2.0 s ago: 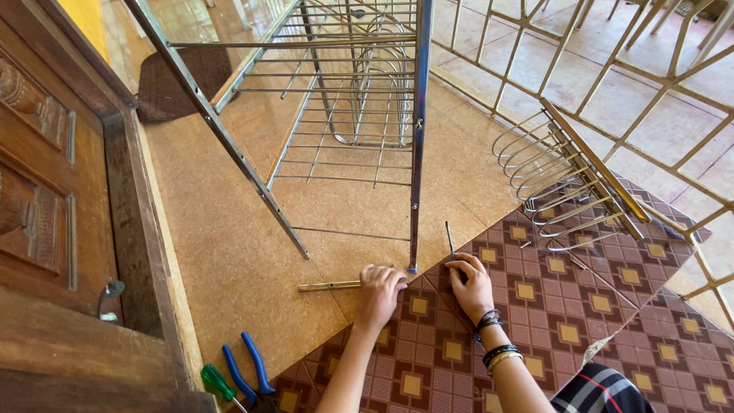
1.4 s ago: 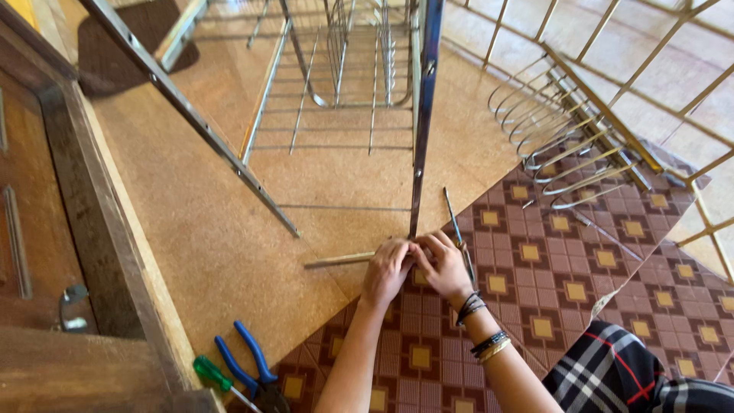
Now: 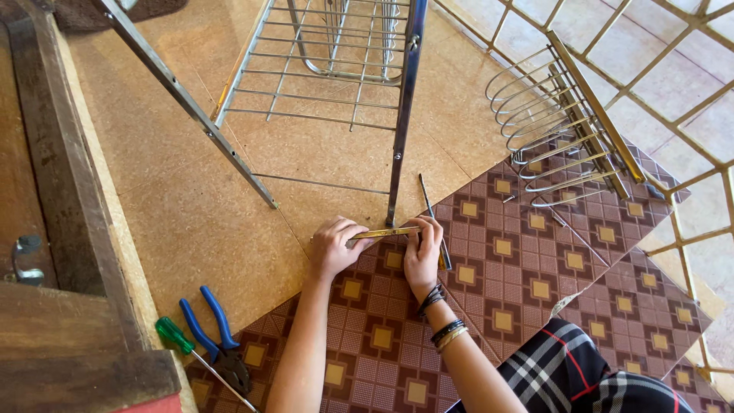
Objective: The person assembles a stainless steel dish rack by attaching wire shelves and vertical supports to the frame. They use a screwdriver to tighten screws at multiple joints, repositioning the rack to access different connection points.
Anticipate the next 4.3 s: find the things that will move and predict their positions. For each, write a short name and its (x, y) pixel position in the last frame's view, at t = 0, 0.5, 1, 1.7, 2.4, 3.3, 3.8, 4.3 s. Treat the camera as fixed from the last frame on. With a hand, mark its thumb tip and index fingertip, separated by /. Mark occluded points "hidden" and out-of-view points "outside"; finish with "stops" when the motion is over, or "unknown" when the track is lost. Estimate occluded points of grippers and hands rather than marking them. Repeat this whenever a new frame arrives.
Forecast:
short steel crossbar: (373, 234) (362, 235) (357, 234) (342, 232) (347, 238) (417, 274) stops
curved wire plate holder: (562, 126) (562, 126) (562, 126) (562, 126) (562, 126) (541, 133) (530, 135) (496, 129)
left hand: (369, 239)/(363, 232) (374, 236)/(368, 233) (375, 233)/(370, 232) (378, 238)/(371, 232) (386, 246)/(376, 239) (466, 284)/(456, 275) (465, 282)/(452, 276) (467, 286)/(449, 279)
right hand: (412, 230)/(413, 222) (392, 239)/(400, 228) (396, 240)/(397, 228) (401, 242)/(400, 230) (414, 252)/(413, 234) (581, 146)/(584, 159) (572, 151)/(566, 171) (547, 171)/(526, 197)

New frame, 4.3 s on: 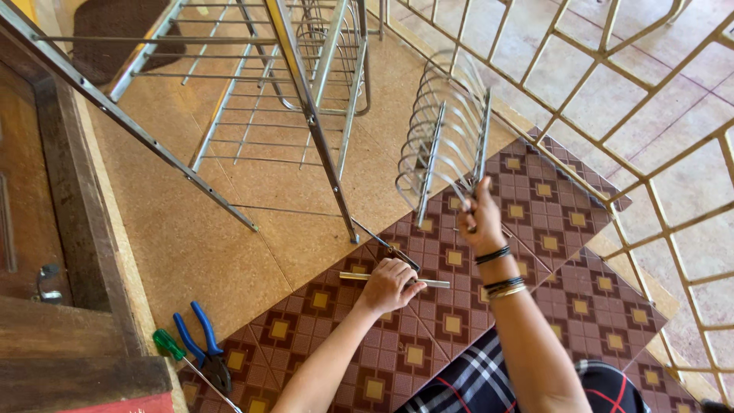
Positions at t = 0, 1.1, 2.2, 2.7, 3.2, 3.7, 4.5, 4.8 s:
steel dish rack frame: (266, 103) (266, 103) (266, 103) (264, 95) (268, 95) (321, 104) (333, 110) (338, 114)
short steel crossbar: (395, 280) (374, 278) (374, 278) (374, 278) (374, 278) (374, 278) (379, 282) (372, 263)
curved wire plate holder: (445, 143) (388, 149) (341, 157) (309, 150) stops
left hand: (426, 286)/(412, 281) (330, 196)/(319, 180) (317, 201)/(318, 202) (274, 183)/(271, 180) (266, 219)/(248, 208) (285, 220)/(283, 213) (298, 235)/(299, 225) (301, 237)/(300, 225)
right hand: (490, 179)/(473, 203) (383, 219)/(394, 184) (364, 223)/(362, 195) (357, 205)/(347, 195) (352, 237)/(359, 233) (391, 225)/(398, 224) (354, 256)/(379, 248) (343, 251)/(352, 248)

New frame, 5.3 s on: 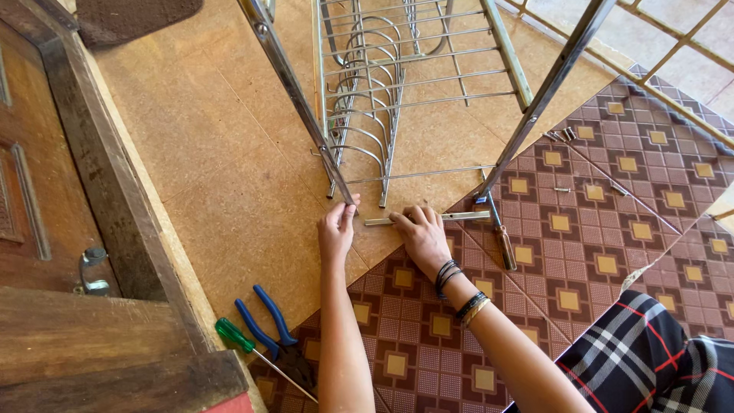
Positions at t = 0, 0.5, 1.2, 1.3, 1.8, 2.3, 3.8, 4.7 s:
steel dish rack frame: (419, 63) (432, 67) (435, 72) (435, 73) (415, 76) (380, 78) (317, 98) (319, 100)
short steel crossbar: (427, 218) (431, 213) (432, 212) (432, 212) (413, 208) (389, 207) (358, 224) (361, 221)
left hand: (352, 204)/(355, 197) (361, 208)/(363, 204) (377, 224)/(375, 208) (377, 223)/(375, 208) (362, 213)/(356, 198) (337, 208)/(331, 196) (405, 243)/(395, 224) (415, 227)/(408, 218)
right hand: (398, 226)/(393, 215) (402, 222)/(398, 211) (403, 222)/(397, 208) (403, 220)/(397, 207) (491, 215)/(505, 202) (456, 215)/(459, 197) (424, 232)/(429, 218) (427, 231)/(427, 216)

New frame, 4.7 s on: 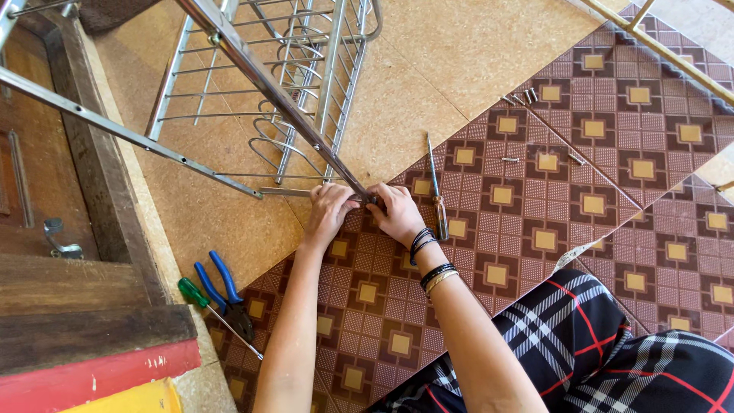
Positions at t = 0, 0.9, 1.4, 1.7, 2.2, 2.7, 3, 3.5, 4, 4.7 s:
small silver screw: (510, 159) (510, 159) (504, 161) (397, 185) (374, 202) stops
right hand: (369, 206)/(370, 191) (387, 197)/(388, 183) (515, 162)/(513, 161) (406, 185)/(406, 181) (381, 200)/(382, 194) stops

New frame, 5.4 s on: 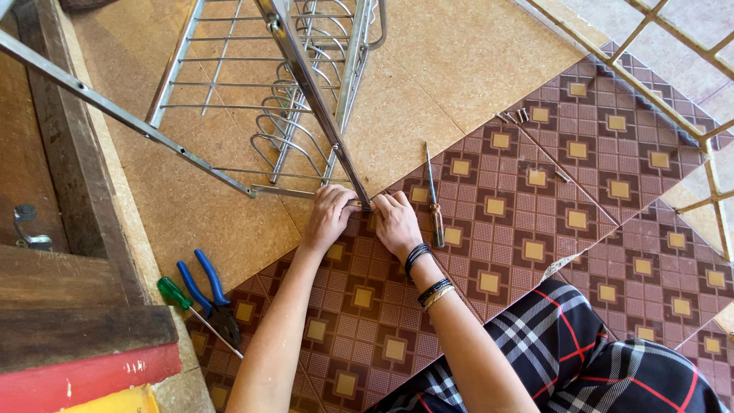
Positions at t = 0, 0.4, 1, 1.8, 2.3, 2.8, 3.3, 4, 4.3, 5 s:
steel dish rack frame: (252, 67) (247, 68) (237, 71) (194, 86) (200, 92) (201, 108) (202, 102) (200, 100) stops
short steel crossbar: (307, 195) (307, 192) (302, 198) (238, 188) stops
brown-handled screwdriver: (434, 196) (434, 196) (434, 196) (424, 190) (360, 220) (343, 235) (343, 232) (345, 234) (345, 233) (345, 226)
small silver screw: (372, 205) (371, 204) (340, 207) (298, 210) stops
left hand: (357, 205)/(355, 196) (356, 206)/(356, 196) (362, 174)/(307, 169) (293, 198)/(246, 172) (295, 208)/(288, 196) (292, 211)/(289, 199) (290, 210)/(284, 200) (293, 210)/(288, 199) (293, 209)/(295, 198) (294, 208)/(294, 197)
right hand: (375, 206)/(375, 207) (371, 203)/(379, 213) (369, 212)/(368, 199) (391, 210)/(419, 183) (370, 228)/(373, 219) (360, 241)/(364, 234) (361, 240)/(363, 233) (362, 241)/(365, 234) (362, 240)/(364, 234) (364, 236)/(367, 225)

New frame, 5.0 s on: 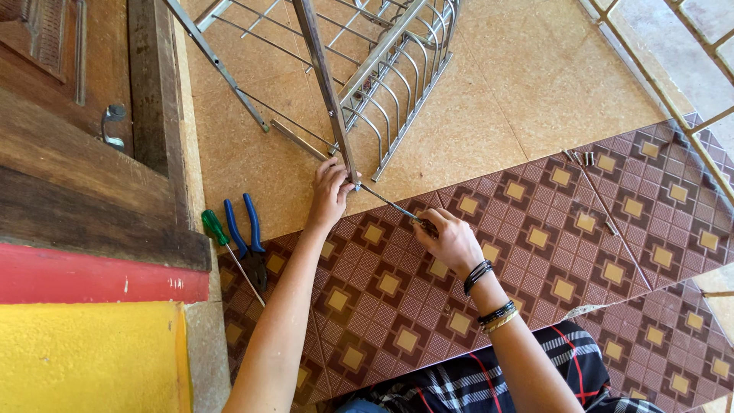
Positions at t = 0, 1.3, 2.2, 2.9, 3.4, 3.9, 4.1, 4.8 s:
brown-handled screwdriver: (406, 212) (400, 213) (388, 214) (401, 213) stops
right hand: (418, 228)/(421, 219) (407, 232)/(420, 220) (391, 225)/(408, 214) (412, 231)/(420, 219) (415, 226)/(420, 215) (418, 224)/(423, 213) (416, 227)/(424, 215) (410, 230)/(428, 224)

